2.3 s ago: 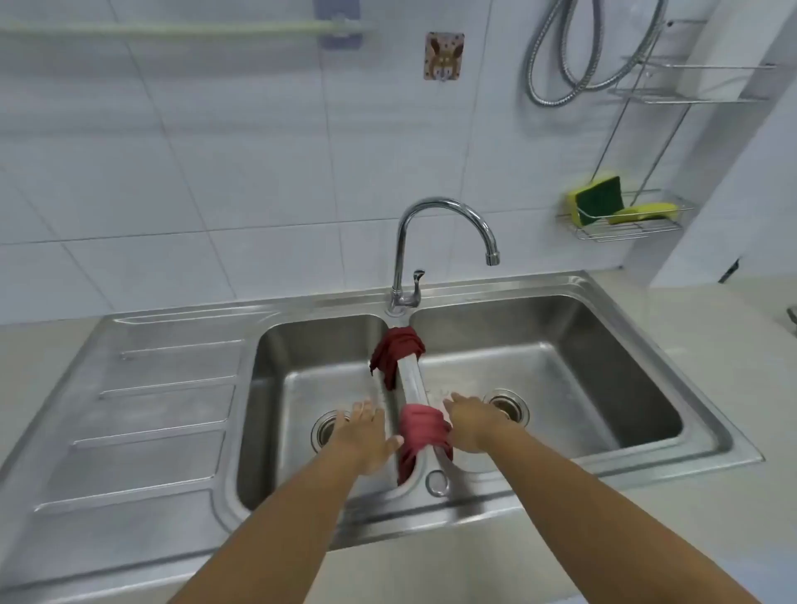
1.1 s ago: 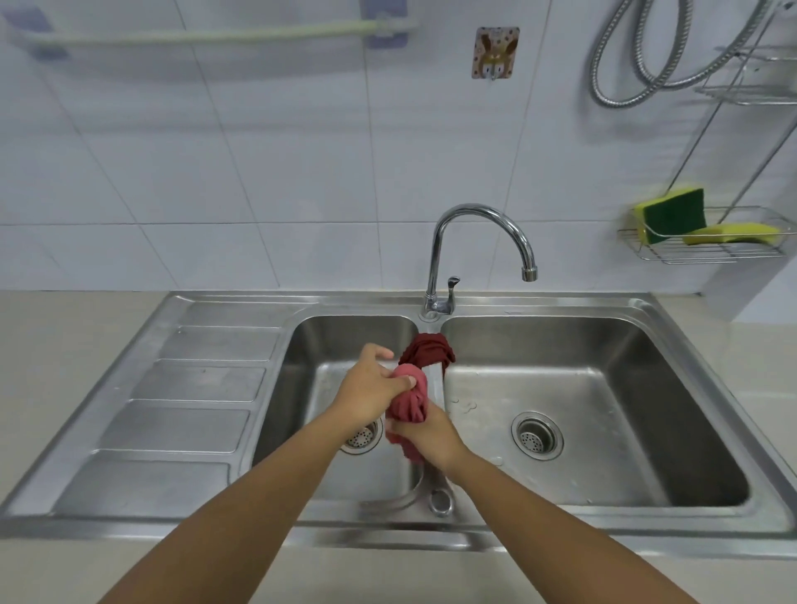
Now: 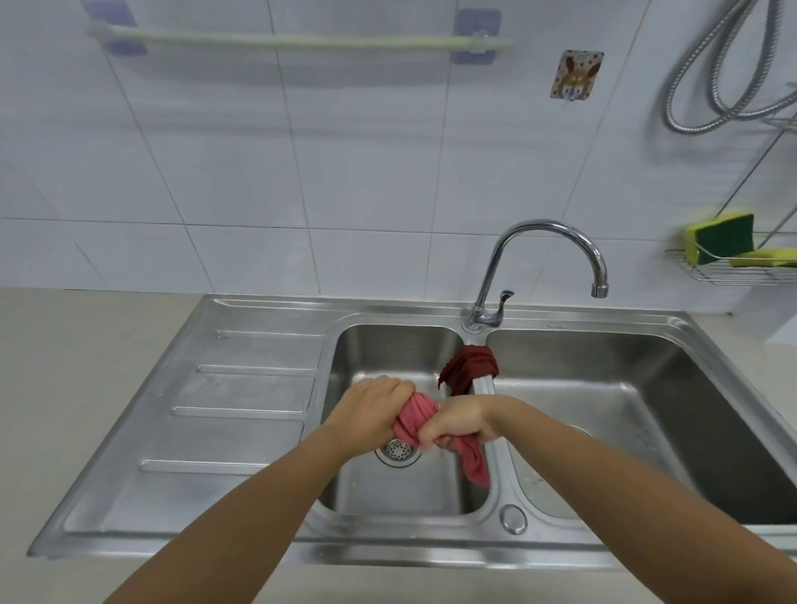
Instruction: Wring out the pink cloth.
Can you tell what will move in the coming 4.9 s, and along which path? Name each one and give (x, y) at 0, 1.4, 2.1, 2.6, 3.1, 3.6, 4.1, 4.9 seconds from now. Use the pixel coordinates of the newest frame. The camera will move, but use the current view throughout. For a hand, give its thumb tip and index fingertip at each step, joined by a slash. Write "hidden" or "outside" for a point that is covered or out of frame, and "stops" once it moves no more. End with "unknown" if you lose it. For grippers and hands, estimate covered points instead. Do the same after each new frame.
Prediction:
pink cloth: (423, 421) (405, 407) (408, 397) (410, 386) (416, 397) (412, 410) (410, 402) (423, 397)
left hand: (414, 420)/(406, 400) (396, 399)/(393, 386) (422, 405)/(406, 399) (393, 391)/(389, 387) (387, 396)/(394, 387) (391, 399)/(413, 370) (400, 397)/(389, 399) (422, 427)/(409, 416)
right hand: (423, 452)/(428, 440) (393, 433)/(411, 417) (410, 377)/(418, 377) (437, 387)/(430, 386) (437, 394)/(442, 402) (405, 437)/(415, 430) (417, 406)/(422, 413) (431, 400)/(442, 391)

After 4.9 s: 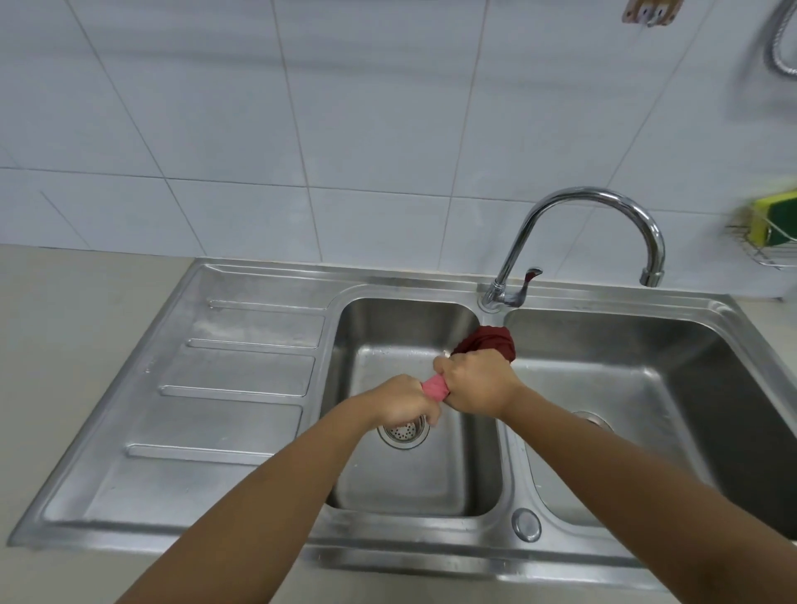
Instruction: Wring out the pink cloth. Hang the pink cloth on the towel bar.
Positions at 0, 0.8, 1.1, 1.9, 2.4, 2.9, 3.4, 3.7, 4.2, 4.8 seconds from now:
pink cloth: (435, 389) (421, 395) (448, 372) (445, 393) (422, 384) (400, 258) (413, 385) (387, 291) (394, 346) (371, 283)
left hand: (433, 424)/(419, 412) (415, 421)/(382, 399) (423, 379)/(413, 366) (419, 380)/(397, 361) (349, 355)/(360, 356) (281, 210)/(293, 152) (306, 322)/(323, 325) (264, 257)/(292, 246) (270, 282)/(274, 294) (240, 274)/(267, 263)
right hand: (443, 391)/(456, 383) (461, 402)/(459, 389) (470, 355)/(470, 376) (466, 365)/(472, 358) (500, 346)/(510, 359) (524, 182)/(491, 147) (498, 289)/(489, 296) (489, 225)/(462, 230) (489, 249)/(483, 265) (480, 248)/(465, 246)

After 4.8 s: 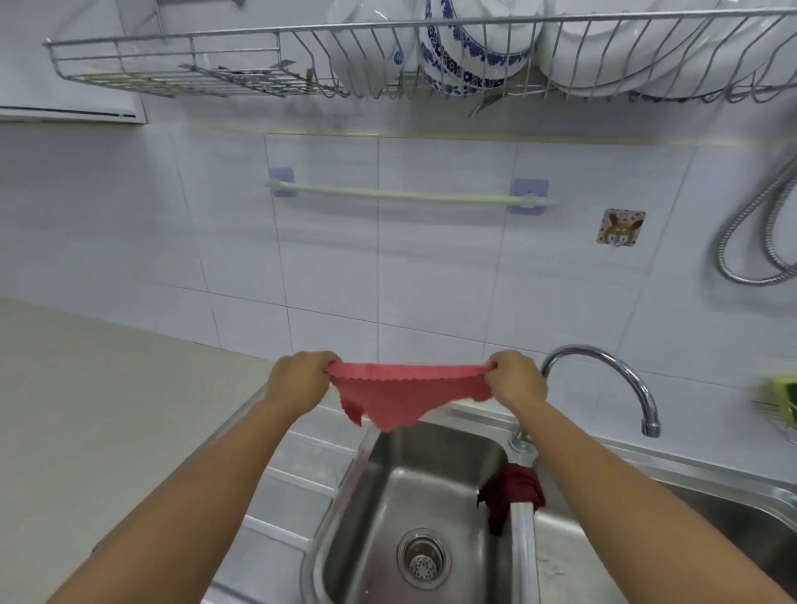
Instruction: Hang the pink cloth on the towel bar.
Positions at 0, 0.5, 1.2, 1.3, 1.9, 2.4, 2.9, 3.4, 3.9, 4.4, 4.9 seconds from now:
pink cloth: (405, 391) (412, 430) (409, 422) (420, 431) (424, 399) (410, 422) (398, 397) (363, 389) (290, 323) (277, 309) (320, 298)
left hand: (319, 367)/(337, 365) (307, 377)/(326, 372) (320, 380)/(339, 379) (326, 379)/(343, 378) (330, 362)/(353, 363) (327, 369)/(346, 367) (305, 365)/(316, 367) (291, 322)/(304, 325) (308, 243)/(311, 249) (243, 233)/(250, 238) (260, 243)/(273, 242)
right hand: (491, 379)/(481, 376) (493, 371)/(477, 363) (483, 390)/(486, 389) (488, 384)/(487, 381) (511, 365)/(504, 363) (485, 375)/(484, 369) (483, 357)/(482, 344) (451, 316)/(438, 326) (318, 338)/(342, 323) (316, 316)/(311, 315) (375, 248)/(368, 249)

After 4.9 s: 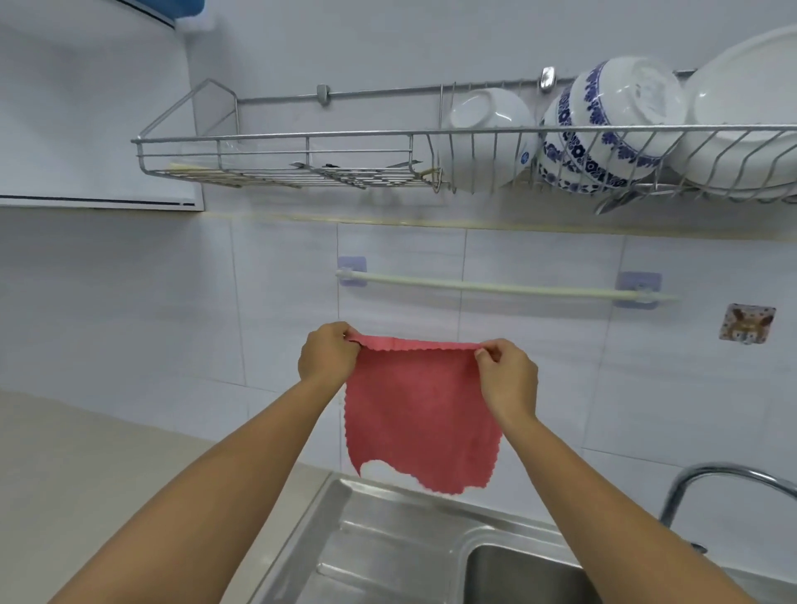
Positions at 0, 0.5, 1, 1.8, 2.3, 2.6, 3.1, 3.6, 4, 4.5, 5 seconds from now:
pink cloth: (421, 411) (457, 336) (456, 332) (456, 326) (462, 321) (461, 318) (457, 316) (455, 316) (449, 314) (430, 312) (427, 312)
left hand: (348, 346)/(362, 344) (411, 280)/(414, 270) (428, 272)/(410, 269) (416, 276)/(405, 282) (412, 288)/(404, 271) (407, 289)/(394, 267) (401, 287)/(389, 266) (410, 299)/(399, 269) (404, 299)/(395, 269) (387, 293)/(379, 267) (385, 289)/(372, 265)
right hand: (485, 351)/(475, 352) (514, 283)/(512, 279) (504, 283)/(510, 293) (502, 295)/(517, 292) (526, 281)/(527, 290) (523, 285)/(526, 292) (537, 298)/(528, 294) (503, 290)/(510, 288) (502, 293)/(510, 287) (482, 296)/(489, 286) (476, 291)/(480, 281)

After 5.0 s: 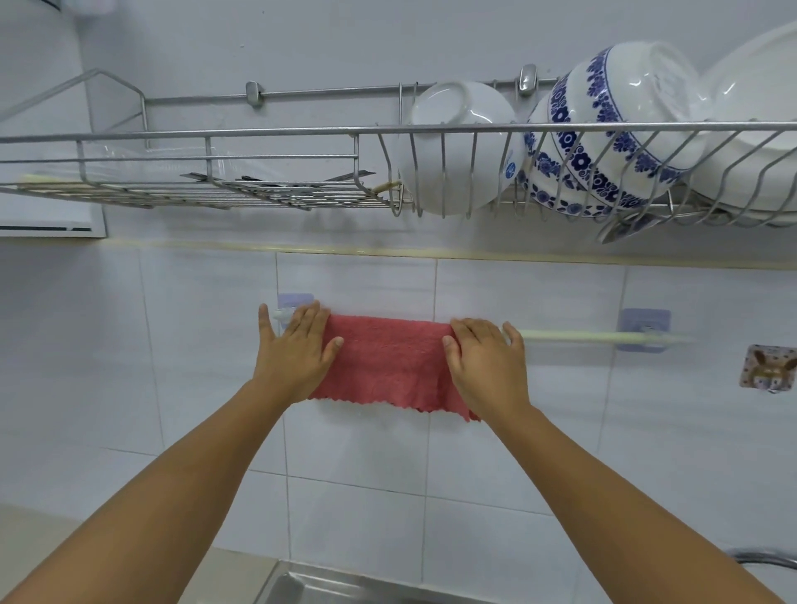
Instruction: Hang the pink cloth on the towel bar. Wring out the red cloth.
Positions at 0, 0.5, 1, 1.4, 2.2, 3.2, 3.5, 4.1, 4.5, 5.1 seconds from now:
left hand: (336, 335)/(321, 304) (329, 349)/(318, 309) (325, 348)/(310, 309) (335, 343)/(318, 308) (330, 338)/(315, 309) (389, 435)/(378, 400) (480, 579)/(469, 538) outside outside outside
right hand: (451, 336)/(455, 321) (450, 344)/(460, 318) (452, 351)/(466, 317) (450, 348)/(464, 317) (456, 349)/(465, 315) (548, 462)/(548, 414) outside/(612, 598) outside outside outside

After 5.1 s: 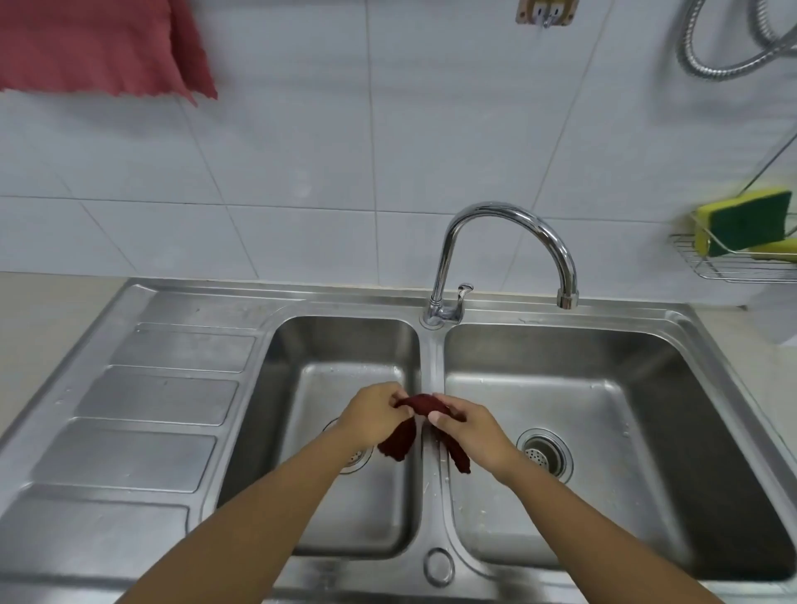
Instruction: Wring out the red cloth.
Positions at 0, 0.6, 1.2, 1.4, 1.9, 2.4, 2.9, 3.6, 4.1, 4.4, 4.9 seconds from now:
dark red cloth: (423, 411) (383, 417) (351, 440) (352, 420) (349, 416) (359, 429) (367, 425) (363, 425) (368, 424) (373, 427) (373, 411)
left hand: (408, 406)/(406, 409) (358, 405)/(352, 396) (329, 438)/(323, 397) (324, 424)/(315, 414) (337, 440)/(321, 455) (329, 426)/(333, 387) (351, 430)/(338, 420) (373, 455)/(356, 458) (340, 433)/(335, 388) (334, 435)/(325, 411) (328, 409)/(336, 402)
right hand: (430, 413)/(425, 393) (379, 449)/(374, 437) (326, 481)/(340, 486) (343, 462)/(360, 450) (355, 416)/(371, 422) (338, 467)/(361, 458) (365, 475)/(382, 453) (362, 417)/(370, 408) (369, 457)/(376, 445) (346, 449)/(349, 464) (378, 458)/(393, 439)

